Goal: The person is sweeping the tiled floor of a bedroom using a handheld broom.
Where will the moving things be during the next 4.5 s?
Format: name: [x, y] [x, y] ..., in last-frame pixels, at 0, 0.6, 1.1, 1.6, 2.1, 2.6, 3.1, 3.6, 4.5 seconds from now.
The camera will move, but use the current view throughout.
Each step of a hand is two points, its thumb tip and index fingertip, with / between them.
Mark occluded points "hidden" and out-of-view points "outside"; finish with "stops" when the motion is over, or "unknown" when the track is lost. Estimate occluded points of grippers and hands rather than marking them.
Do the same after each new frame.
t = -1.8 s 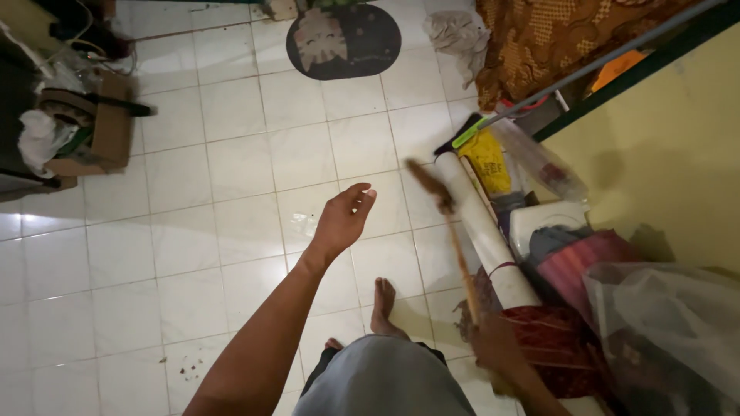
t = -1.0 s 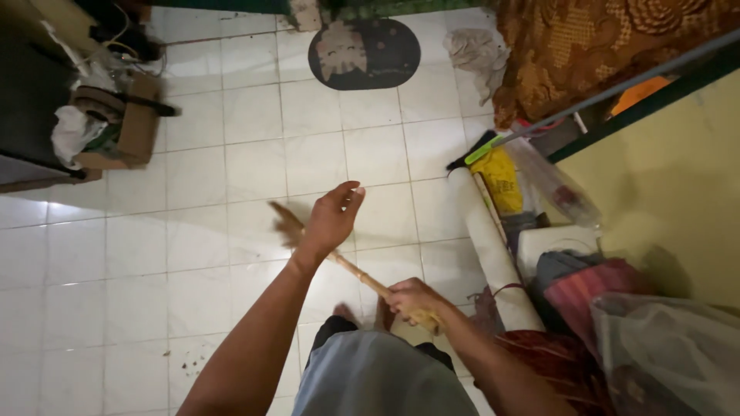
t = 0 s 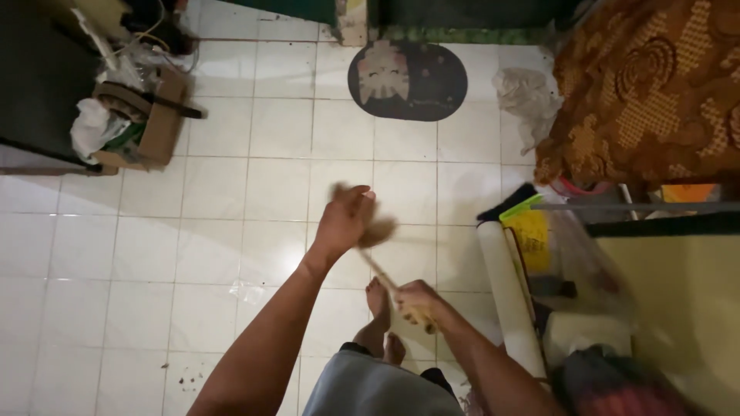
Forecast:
straw broom with bamboo handle: [373, 265] [492, 205] [477, 178] [435, 162] [534, 112] [405, 142] [420, 59] [442, 28] outside
left hand: [371, 196]/[366, 189] [404, 159]/[399, 154] [407, 117]/[400, 118] [469, 61]/[459, 65] [460, 45]/[450, 52] [416, 20]/[407, 27] outside outside outside
right hand: [398, 299]/[397, 303] [522, 277]/[519, 267] [488, 199]/[489, 211] [496, 203]/[495, 213] [545, 160]/[549, 161] [430, 161]/[431, 168] [487, 90]/[478, 90] [500, 63]/[497, 76] [576, 31]/[573, 34]

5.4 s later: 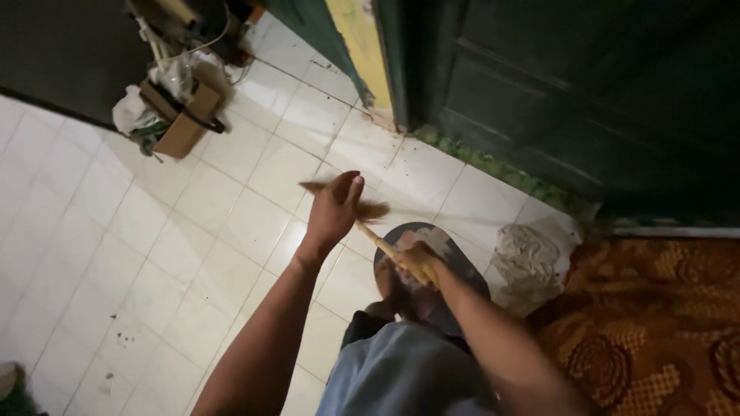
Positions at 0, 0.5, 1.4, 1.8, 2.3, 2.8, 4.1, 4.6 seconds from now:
straw broom with bamboo handle: [372, 236] [465, 198] [264, 184] [313, 142] [263, 165] [318, 159] [220, 176] [174, 75]
left hand: [359, 179]/[356, 174] [318, 170]/[319, 167] [194, 164]/[202, 163] [172, 172]/[182, 172] [177, 143]/[186, 144] [163, 150]/[174, 153] [80, 126]/[95, 131] [37, 117]/[56, 123]
right hand: [394, 259]/[396, 265] [497, 269]/[499, 257] [316, 212]/[321, 207] [333, 169]/[339, 173] [317, 182]/[317, 179] [336, 175]/[343, 179] [248, 166]/[254, 169] [216, 60]/[228, 66]

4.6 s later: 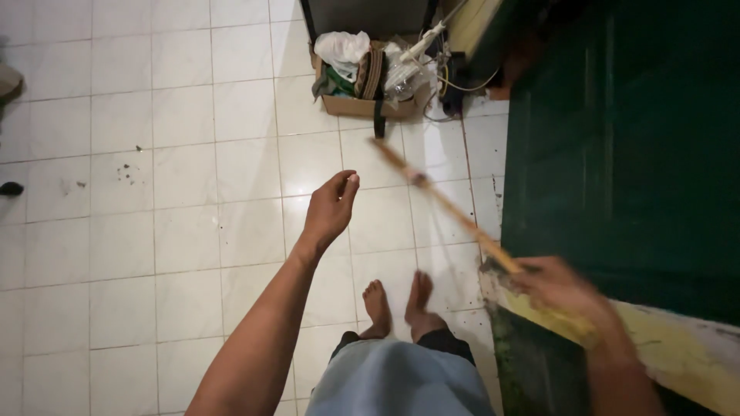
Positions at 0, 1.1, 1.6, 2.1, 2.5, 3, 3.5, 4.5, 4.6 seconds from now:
straw broom with bamboo handle: [459, 216] [409, 160] [507, 125] [391, 150] [392, 133] [434, 128] [263, 127] [346, 264] [350, 254]
left hand: [356, 177]/[353, 174] [376, 94]/[371, 97] [355, 88]/[351, 92] [327, 101]/[322, 106] [321, 112]/[317, 117] [413, 104]/[412, 128] [287, 120]/[264, 118] [349, 224]/[346, 227] [351, 218]/[350, 220]
right hand: [511, 277]/[506, 276] [467, 160]/[466, 170] [529, 131]/[528, 135] [401, 149]/[401, 153] [447, 125]/[453, 138] [447, 136]/[446, 139] [278, 132]/[270, 138] [262, 112]/[272, 117] [261, 101]/[271, 106]

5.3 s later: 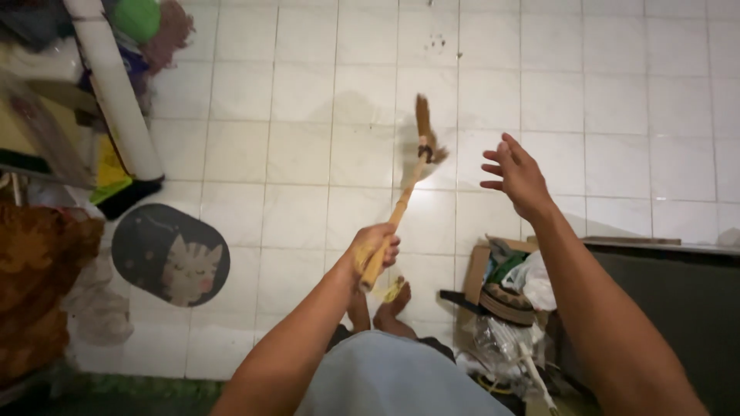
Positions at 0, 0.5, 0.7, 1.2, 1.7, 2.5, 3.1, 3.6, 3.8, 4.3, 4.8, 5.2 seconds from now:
straw broom with bamboo handle: [408, 191] [277, 238] [266, 250] [390, 218] [362, 191] [316, 173] [402, 93] [274, 59] [270, 81] [446, 95] [526, 15] outside
left hand: [392, 226]/[390, 235] [292, 266]/[292, 271] [297, 269]/[297, 272] [387, 243]/[387, 248] [350, 236]/[352, 233] [330, 191]/[329, 194] [372, 128]/[376, 133] [283, 105]/[284, 109] [281, 109]/[283, 112] [441, 118]/[442, 122] [482, 47]/[481, 55] [362, 5]/[359, 13]
right hand: [501, 145]/[504, 137] [465, 131]/[466, 122] [477, 145]/[478, 138] [524, 147]/[526, 142] [490, 118]/[491, 115] [478, 24]/[486, 33] [499, 3]/[507, 16] outside outside outside outside outside

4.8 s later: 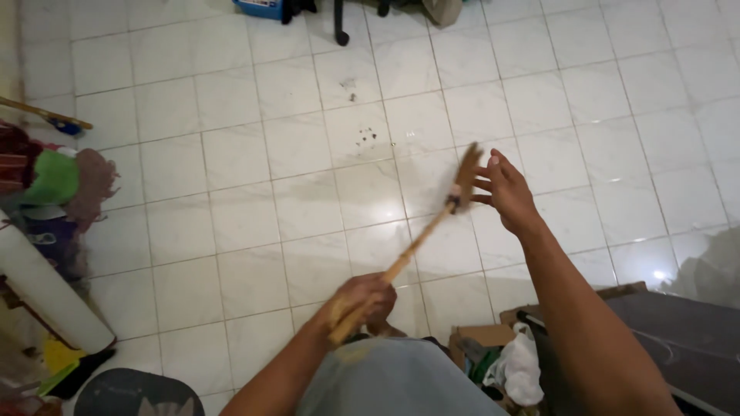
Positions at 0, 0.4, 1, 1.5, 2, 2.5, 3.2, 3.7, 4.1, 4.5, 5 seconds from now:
straw broom with bamboo handle: [422, 237] [251, 208] [303, 195] [379, 160] [245, 112] [247, 120] [407, 81] [284, 24] [283, 36] [359, 32] outside
left hand: [384, 284]/[386, 287] [252, 260]/[254, 252] [312, 220]/[313, 226] [354, 188]/[355, 192] [221, 159]/[223, 153] [253, 138]/[256, 145] [369, 117]/[372, 121] [261, 65]/[261, 64] [285, 62]/[285, 71] [343, 53]/[344, 60] outside/[356, 3]
right hand: [493, 157]/[494, 152] [450, 119]/[453, 116] [432, 80]/[443, 84] [443, 59]/[455, 65] [407, 33]/[417, 39] outside outside outside outside outside outside/[376, 3]

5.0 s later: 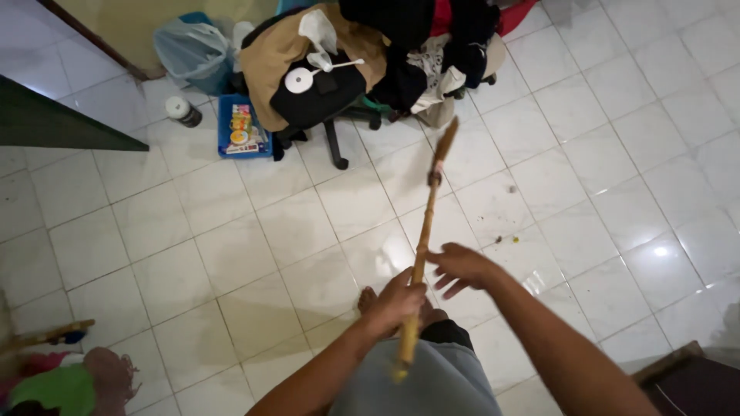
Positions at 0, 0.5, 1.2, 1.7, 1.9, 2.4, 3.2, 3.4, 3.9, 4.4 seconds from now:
straw broom with bamboo handle: [427, 225] [386, 176] [434, 186] [395, 189] [389, 182] [372, 170] [465, 187] [449, 196] [511, 161] [500, 172]
left hand: [426, 285]/[427, 282] [408, 242]/[405, 252] [358, 199]/[353, 202] [336, 157]/[332, 153] [336, 160]/[332, 155] [347, 197]/[343, 194] [365, 186]/[360, 183] [372, 171]/[367, 168] [354, 176]/[349, 172] [343, 178]/[339, 176]
right hand: [423, 250]/[438, 256] [405, 204]/[405, 210] [466, 242]/[462, 248] [433, 228]/[437, 233] [428, 217]/[432, 221] [406, 200]/[409, 203] [512, 234]/[515, 233] [494, 221]/[498, 220] [533, 172]/[533, 174] [570, 187]/[566, 185]

